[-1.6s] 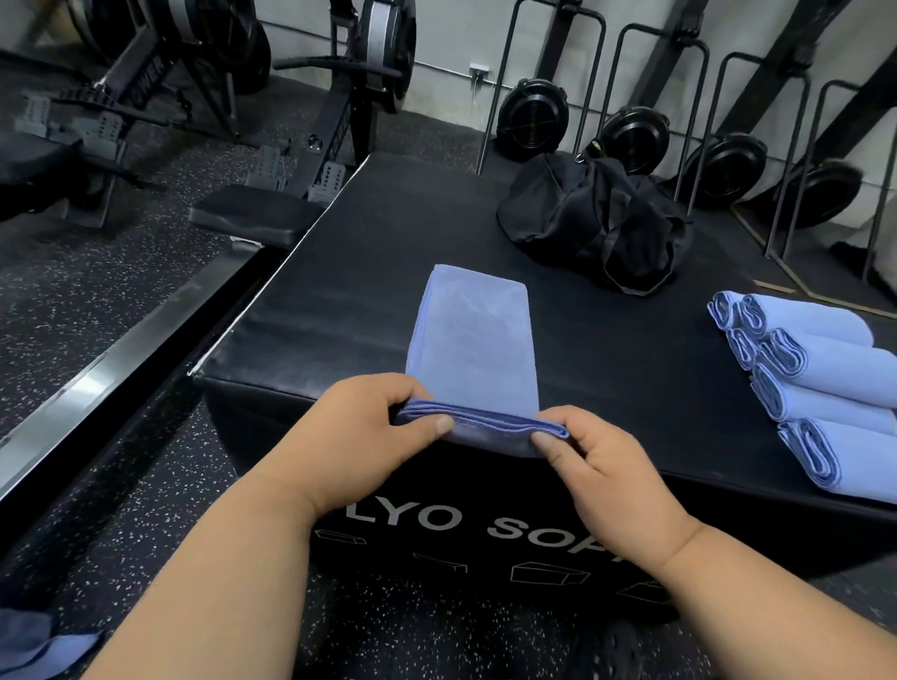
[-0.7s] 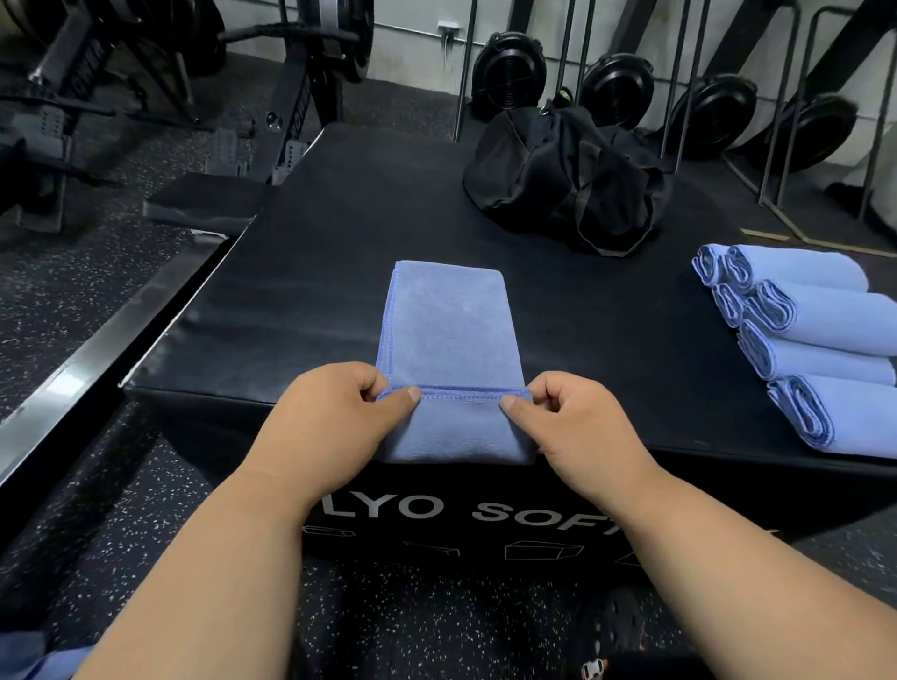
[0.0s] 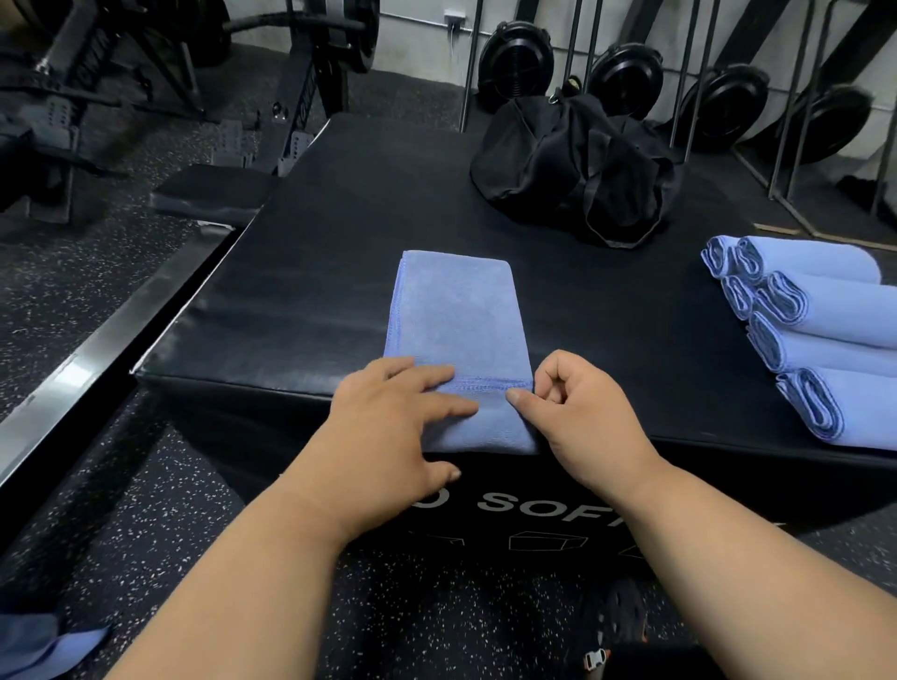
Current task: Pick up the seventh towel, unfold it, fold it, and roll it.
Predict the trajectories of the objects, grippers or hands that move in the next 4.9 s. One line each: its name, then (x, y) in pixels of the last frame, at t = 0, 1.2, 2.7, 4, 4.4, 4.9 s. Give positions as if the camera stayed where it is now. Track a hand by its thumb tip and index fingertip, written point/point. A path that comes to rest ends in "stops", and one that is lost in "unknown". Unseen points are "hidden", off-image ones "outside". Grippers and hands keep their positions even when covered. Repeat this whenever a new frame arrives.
left hand: (466, 467)/(483, 396) (421, 427)/(416, 342) (410, 349)/(387, 322) (400, 330)/(389, 316) (391, 335)/(376, 341) (449, 348)/(447, 323)
right hand: (513, 391)/(548, 401) (532, 400)/(511, 387) (494, 327)/(498, 319) (508, 326)/(501, 318) (486, 324)/(484, 323) (492, 318)/(490, 281)

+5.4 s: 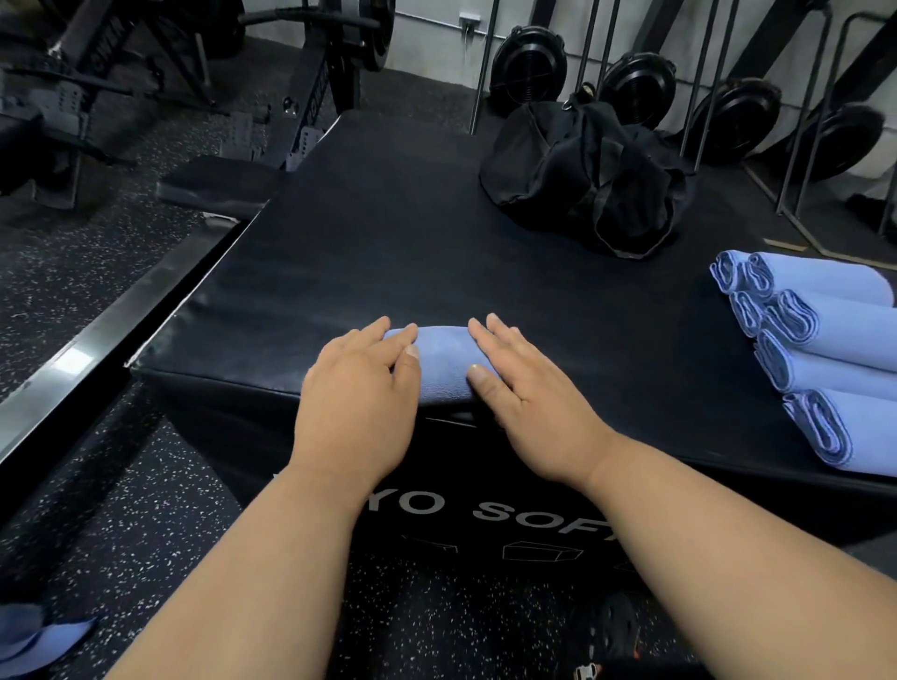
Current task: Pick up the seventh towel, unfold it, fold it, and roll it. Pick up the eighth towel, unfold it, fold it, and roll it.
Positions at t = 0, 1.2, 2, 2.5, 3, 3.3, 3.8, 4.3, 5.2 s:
light blue towel: (443, 363) (540, 410) (756, 454) outside outside (884, 380) (896, 381) stops
left hand: (403, 346)/(410, 324) (493, 398)/(445, 387) (749, 449)/(742, 441) (875, 358)/(870, 347) (867, 364)/(851, 359) (857, 367)/(827, 376) (737, 383)/(721, 386) (162, 629)/(157, 663) outside
right hand: (474, 368)/(471, 322) (594, 412)/(599, 373) (827, 446)/(829, 403) outside outside outside outside (461, 599)/(445, 600) outside

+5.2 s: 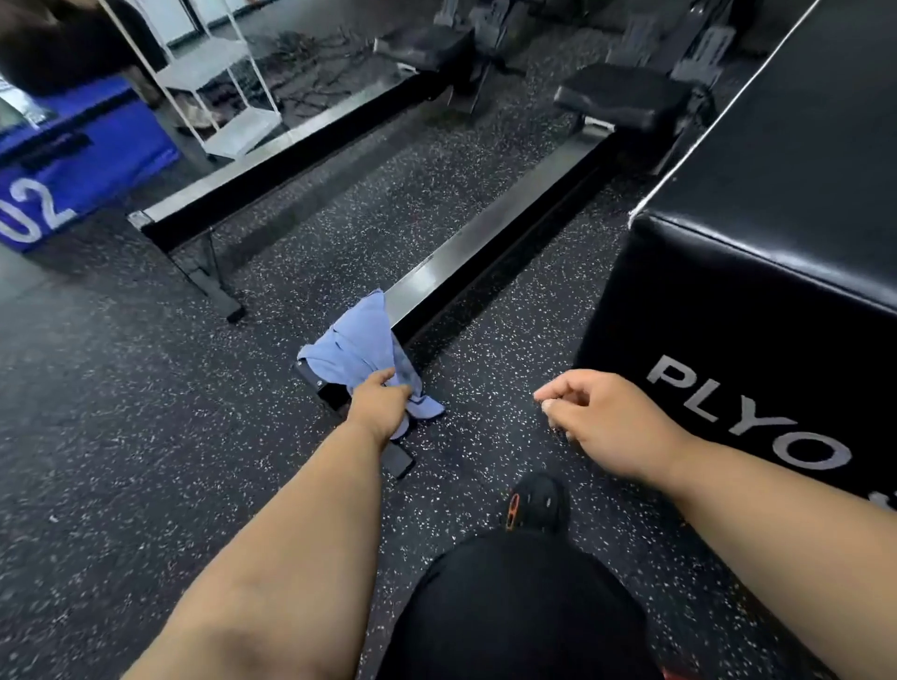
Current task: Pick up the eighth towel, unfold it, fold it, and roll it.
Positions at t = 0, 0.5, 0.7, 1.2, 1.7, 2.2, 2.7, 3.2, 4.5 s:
light blue towel with logo: (362, 351) (361, 346) (365, 345) (398, 330) (530, 330) hidden hidden hidden hidden
left hand: (409, 389)/(394, 374) (408, 370)/(406, 371) (404, 376)/(407, 367) (361, 303)/(370, 261) (461, 220)/(531, 147) unknown
right hand: (547, 403)/(536, 401) (534, 388)/(525, 388) (541, 386)/(532, 385) (572, 366)/(559, 358) (765, 391)/(754, 363) unknown

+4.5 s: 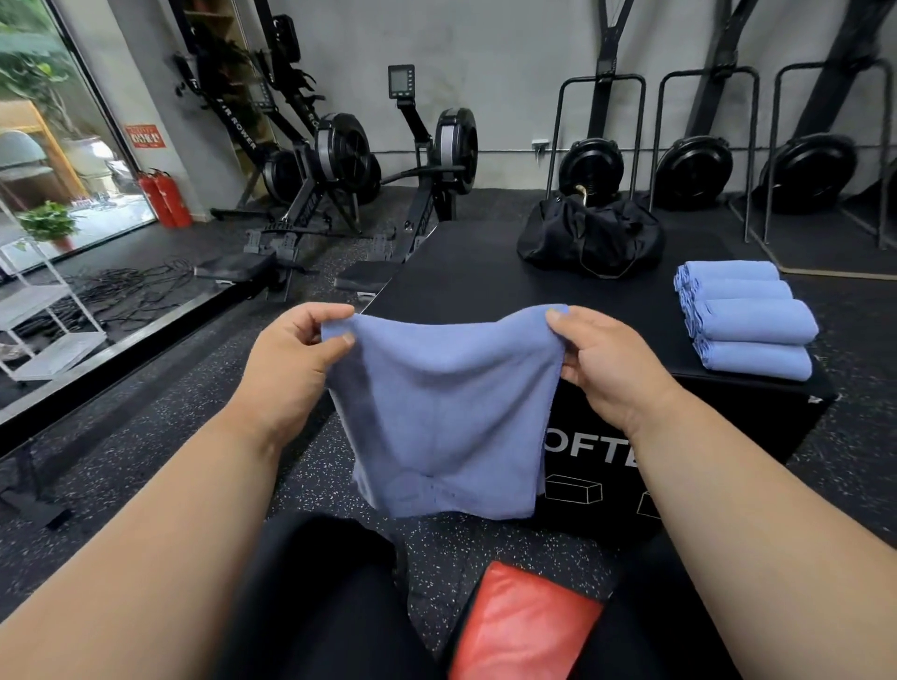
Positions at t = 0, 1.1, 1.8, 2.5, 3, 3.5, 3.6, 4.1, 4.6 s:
light blue towel with logo: (446, 414) (462, 416) (473, 400) (483, 380) (505, 316) stops
left hand: (350, 344)/(353, 316) (354, 348)/(334, 320) (358, 331)/(346, 313) (375, 298)/(359, 291) (418, 248)/(406, 248) (445, 242)/(435, 236) (443, 275)/(436, 270) (444, 341)/(447, 361) (444, 343)/(438, 349)
right hand: (552, 319)/(533, 321) (578, 309)/(569, 323) (586, 302)/(578, 318) (601, 302)/(589, 307) (606, 246)/(596, 256) (558, 248)/(567, 254) (559, 281)/(563, 285) (562, 338)/(576, 337) (572, 333)/(575, 334)

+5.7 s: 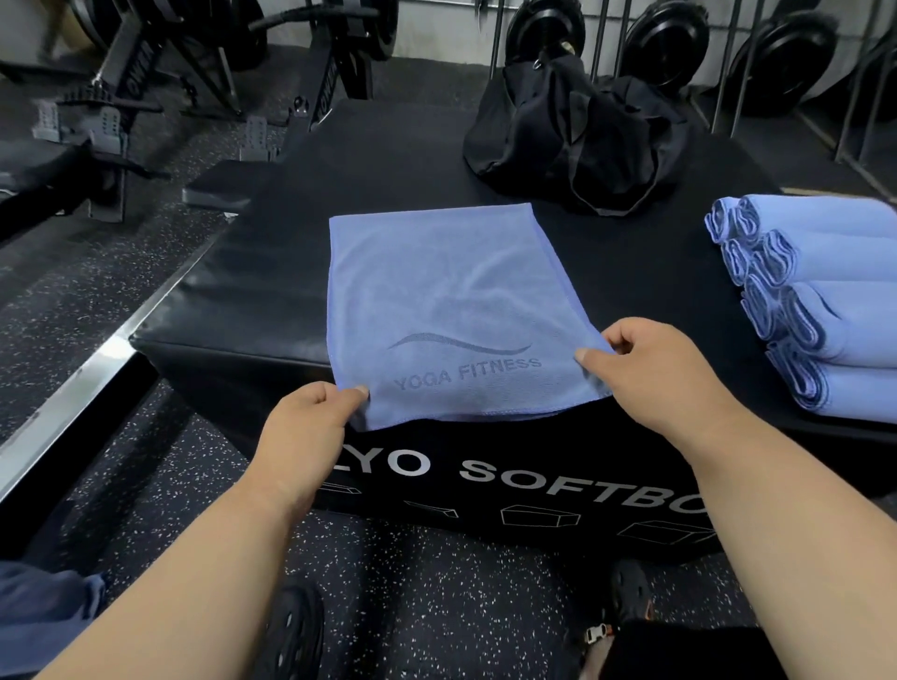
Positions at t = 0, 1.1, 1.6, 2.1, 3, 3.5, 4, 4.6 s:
left hand: (366, 386)/(355, 421) (348, 333)/(357, 353) (379, 381)/(394, 395) (393, 408)/(401, 422) (372, 438)/(375, 444) (354, 378)/(354, 396) (355, 389)/(343, 402) (337, 393)/(337, 383)
right hand: (579, 351)/(597, 364) (592, 331)/(617, 344) (590, 342)/(615, 355) (600, 348)/(608, 352) (602, 345)/(606, 350) (603, 355)/(596, 353) (603, 395)/(590, 379) (601, 368)/(615, 391)

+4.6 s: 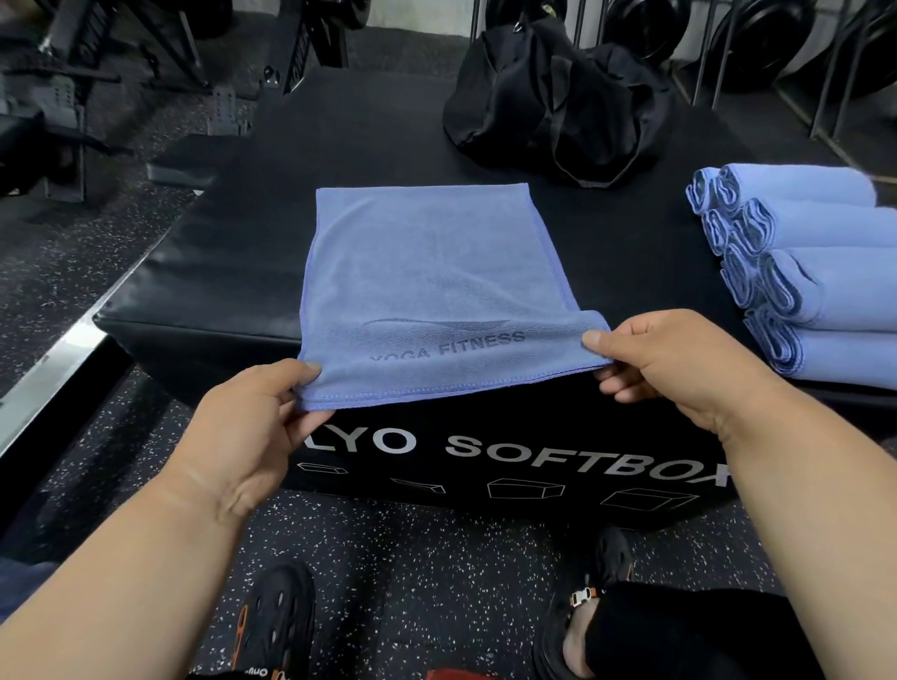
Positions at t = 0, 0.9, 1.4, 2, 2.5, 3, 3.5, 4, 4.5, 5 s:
light blue towel with logo: (437, 292) (434, 293) (436, 292) (437, 292) (438, 302) (459, 376) outside hidden hidden hidden
left hand: (317, 369)/(317, 359) (342, 380)/(334, 380) (355, 376)/(352, 392) (368, 386)/(369, 388) (327, 384)/(343, 376) (285, 396)/(227, 357) outside/(402, 596) unknown
right hand: (584, 337)/(597, 360) (575, 346)/(611, 349) (576, 343)/(598, 345) (578, 343)/(597, 344) (590, 354)/(590, 327) (613, 403)/(609, 343) outside/(521, 628) unknown

